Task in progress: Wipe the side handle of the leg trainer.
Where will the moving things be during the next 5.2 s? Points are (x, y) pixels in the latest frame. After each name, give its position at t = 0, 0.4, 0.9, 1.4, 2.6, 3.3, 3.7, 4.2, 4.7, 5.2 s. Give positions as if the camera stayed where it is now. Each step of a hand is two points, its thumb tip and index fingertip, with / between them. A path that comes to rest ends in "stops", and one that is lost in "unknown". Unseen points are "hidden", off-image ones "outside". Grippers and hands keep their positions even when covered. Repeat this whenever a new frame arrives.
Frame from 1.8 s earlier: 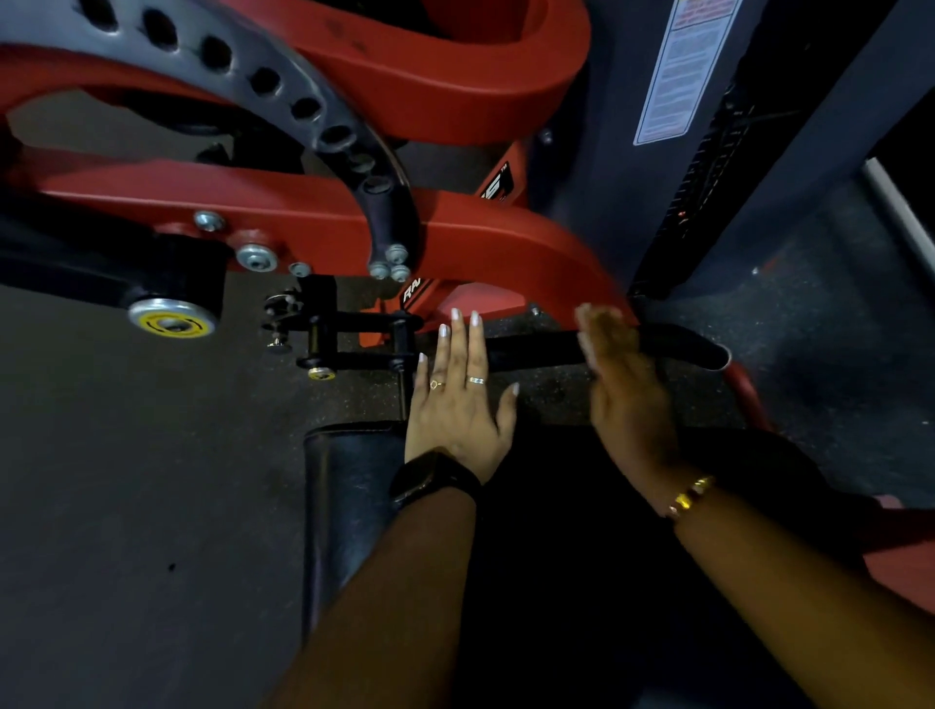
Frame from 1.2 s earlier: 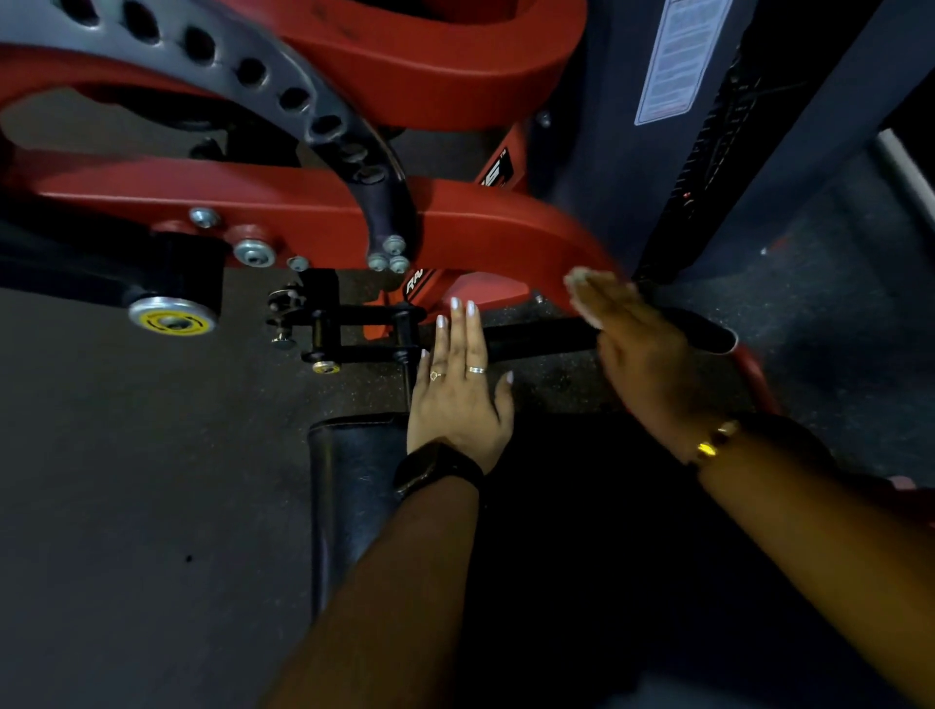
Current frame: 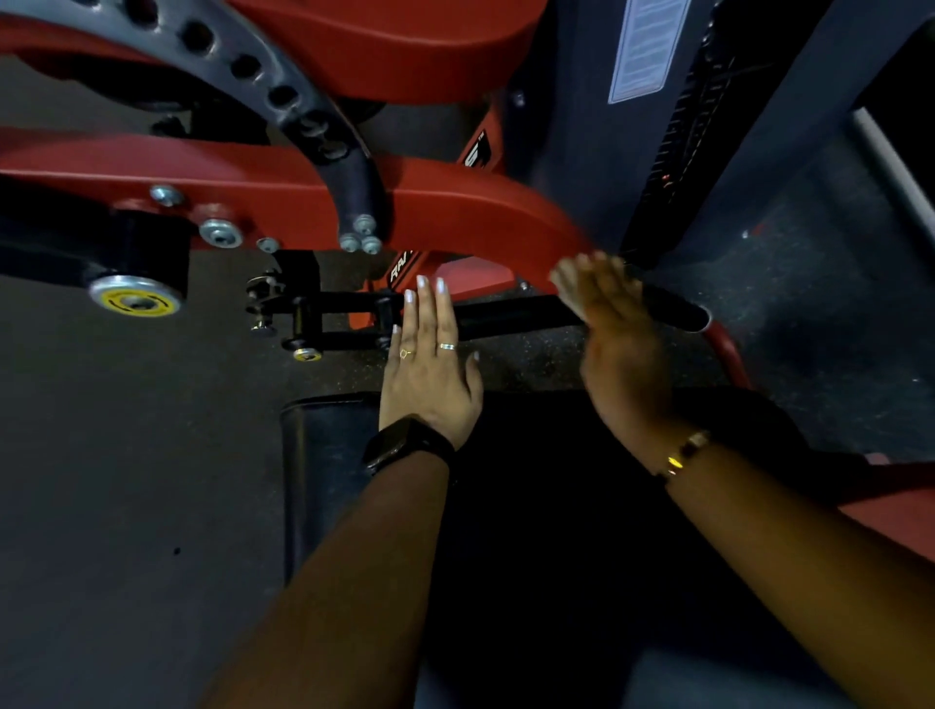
white wipe: (565, 288) (589, 309) (534, 299) (558, 304) (640, 294) (653, 283) (674, 288) (684, 287) (678, 287) (688, 294)
left hand: (469, 353)/(431, 285) (475, 371)/(460, 285) (478, 370)/(454, 283) (558, 361)/(526, 283) (567, 363)/(534, 277) (566, 364)/(544, 274) (588, 370)/(539, 283) (618, 365)/(601, 286) (629, 361)/(637, 286) (636, 368)/(639, 286)
right hand: (616, 325)/(591, 262) (642, 348)/(605, 290) (574, 336)/(547, 298) (595, 349)/(566, 307) (687, 344)/(652, 283) (681, 344)/(665, 276) (687, 334)/(679, 282) (689, 338)/(687, 280) (682, 332)/(679, 284) (695, 323)/(704, 281)

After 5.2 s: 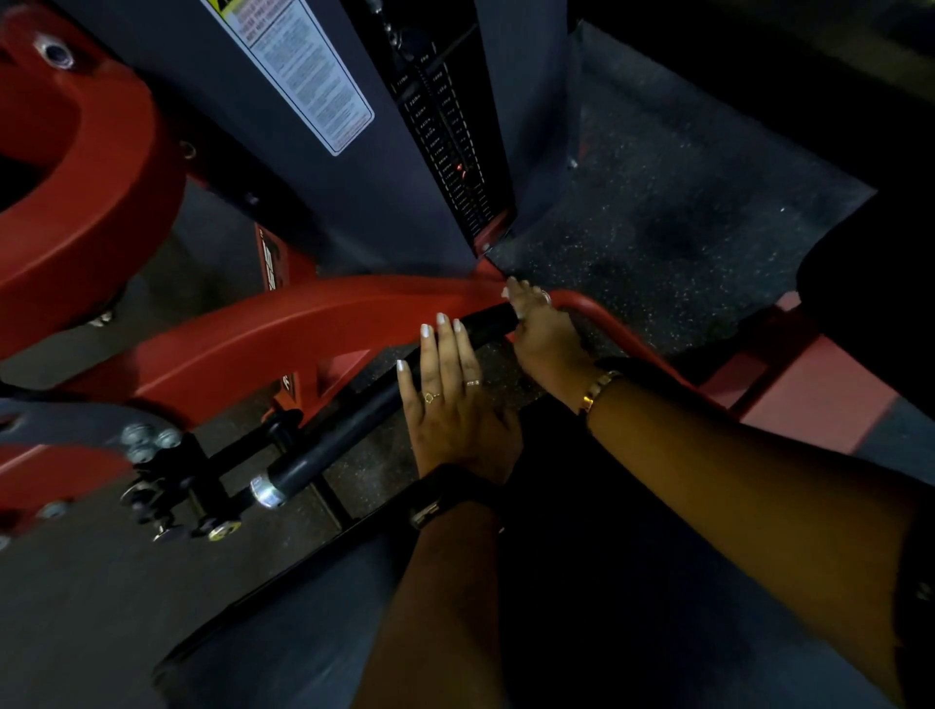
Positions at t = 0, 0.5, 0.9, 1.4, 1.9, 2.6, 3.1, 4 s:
white wipe: (508, 294) (505, 295) (506, 300) (483, 336) (517, 309) (494, 331) (481, 302) (448, 319)
left hand: (489, 406)/(444, 329) (491, 401)/(445, 327) (492, 397)/(444, 325) (481, 367)/(451, 322) (492, 400)/(445, 325) (497, 377)/(443, 324) (491, 392)/(443, 328) (448, 434)/(372, 374)
right hand: (529, 318)/(516, 273) (528, 307)/(505, 282) (534, 328)/(511, 284) (497, 356)/(489, 307) (531, 310)/(520, 283) (508, 329)/(490, 287) (512, 319)/(482, 293) (461, 315)/(435, 304)

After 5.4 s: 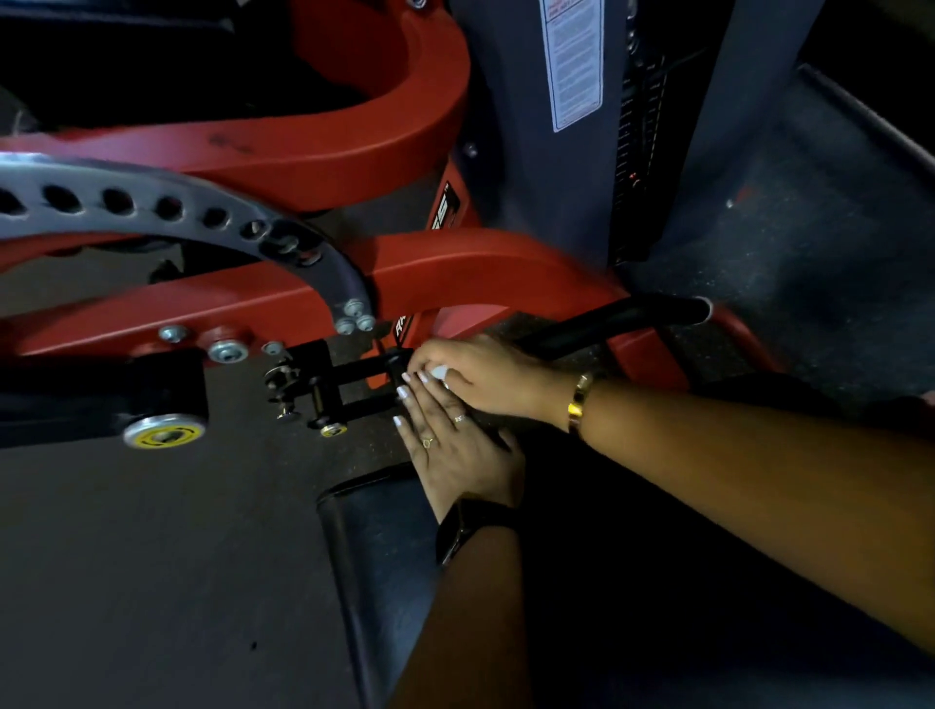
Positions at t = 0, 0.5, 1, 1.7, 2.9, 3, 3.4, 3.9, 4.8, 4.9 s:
white wipe: (440, 374) (523, 406) (531, 390) (647, 337) (538, 338) (518, 329) (444, 378) (456, 392) hidden hidden
left hand: (492, 424)/(413, 375) (492, 427)/(417, 374) (507, 421)/(471, 351) (611, 352)/(569, 317) (494, 442)/(429, 391) (497, 447)/(430, 393) (499, 445)/(425, 396) (496, 446)/(426, 394) (528, 420)/(486, 343) (529, 418)/(481, 347)
right hand: (443, 370)/(411, 368) (522, 394)/(518, 382) (535, 385)/(518, 377) (663, 337)/(642, 328) (563, 355)/(532, 309) (545, 349)/(511, 303) (435, 395)/(417, 356) (447, 387)/(409, 367) (511, 326)/(518, 339) (496, 337)/(502, 353)

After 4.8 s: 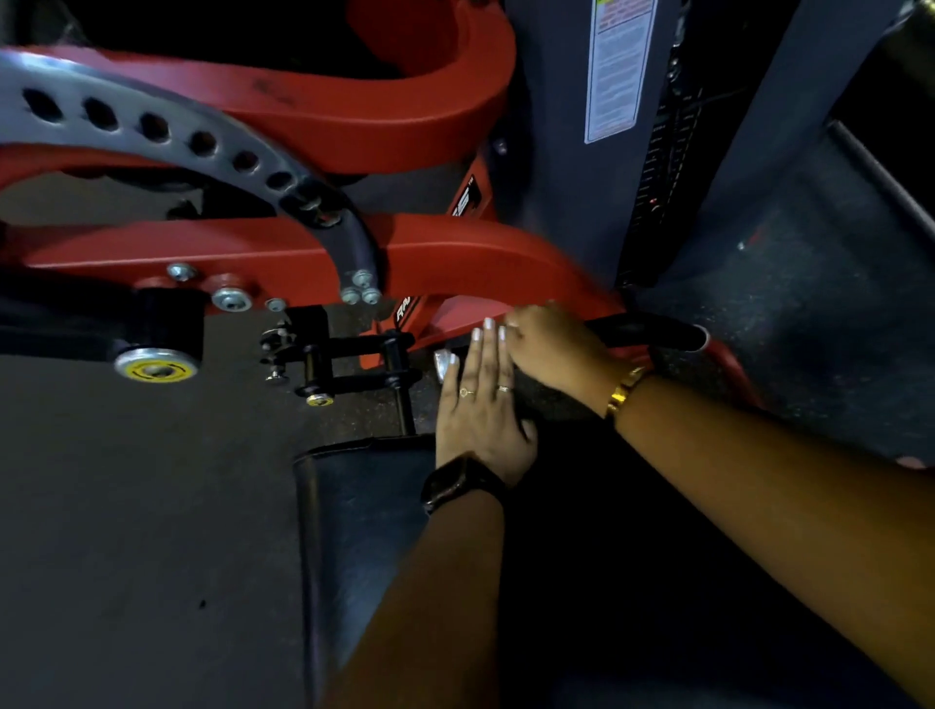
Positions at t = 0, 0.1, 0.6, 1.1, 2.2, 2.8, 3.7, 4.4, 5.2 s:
white wipe: hidden hidden hidden hidden (589, 334) (604, 342) (596, 305) (545, 346) (622, 368)
left hand: (515, 414)/(487, 333) (515, 412)/(480, 335) (527, 409)/(484, 334) (532, 414)/(482, 337) (523, 416)/(483, 338) (519, 413)/(483, 335) (574, 416)/(542, 336) (512, 353)/(485, 318) (530, 279)/(566, 327)
right hand: (513, 320)/(518, 334) (497, 327)/(500, 344) (505, 319)/(502, 328) (544, 312)/(538, 308) (599, 340)/(593, 305) (612, 350)/(607, 307) (632, 353)/(602, 313) (546, 355)/(519, 322) (696, 388)/(675, 363)

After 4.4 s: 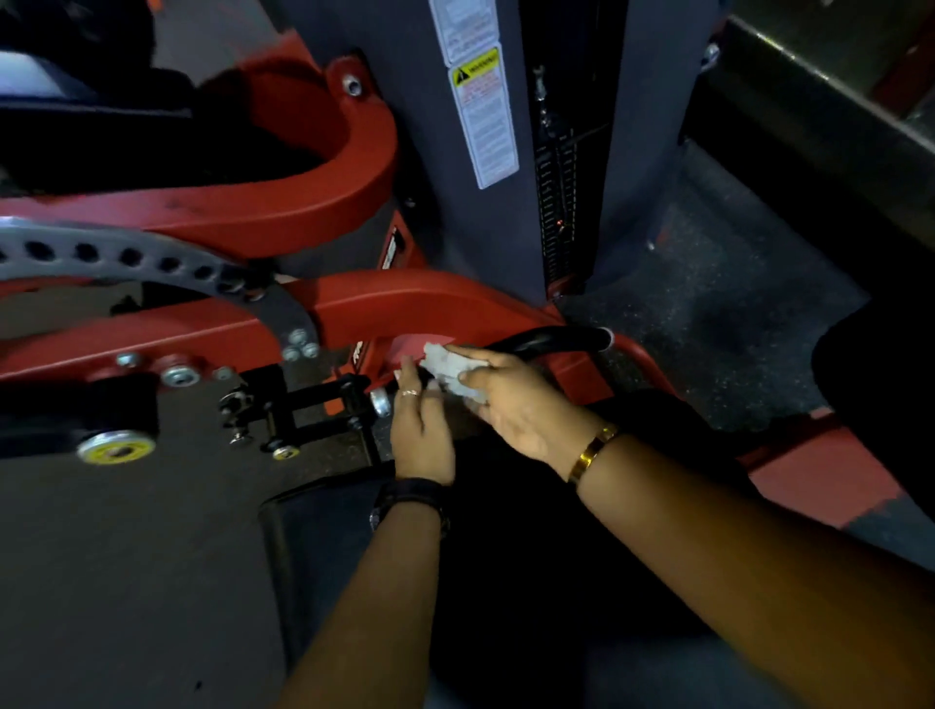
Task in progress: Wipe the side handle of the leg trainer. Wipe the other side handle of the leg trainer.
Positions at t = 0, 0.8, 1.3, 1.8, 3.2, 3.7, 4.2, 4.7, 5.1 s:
white wipe: (454, 371) (410, 392) hidden hidden hidden hidden hidden hidden hidden
left hand: (431, 382)/(407, 355) (351, 345)/(369, 373) outside unknown
right hand: (457, 378)/(429, 355) (452, 397)/(430, 385) unknown

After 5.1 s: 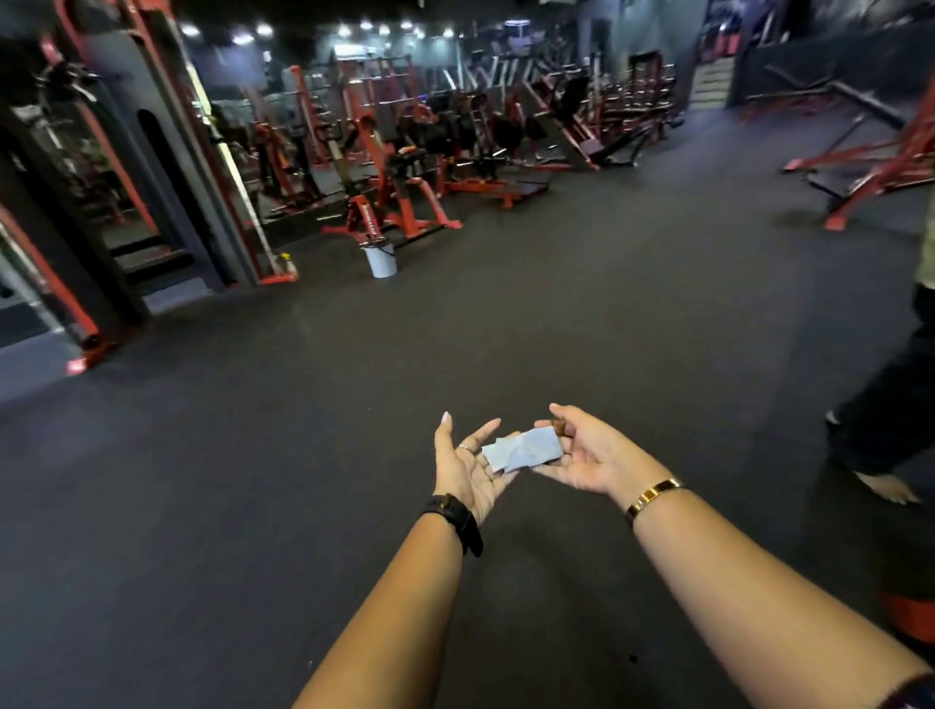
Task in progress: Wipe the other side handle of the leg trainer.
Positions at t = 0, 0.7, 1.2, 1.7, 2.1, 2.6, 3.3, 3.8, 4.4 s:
white wipe: (523, 450) (700, 337) (874, 335) outside outside outside hidden hidden outside
left hand: (454, 412)/(503, 428) (665, 297)/(694, 325) (864, 281)/(883, 323) outside outside outside outside outside outside
right hand: (545, 411)/(535, 427) (727, 320)/(713, 328) (931, 332)/(903, 328) outside outside outside outside outside outside

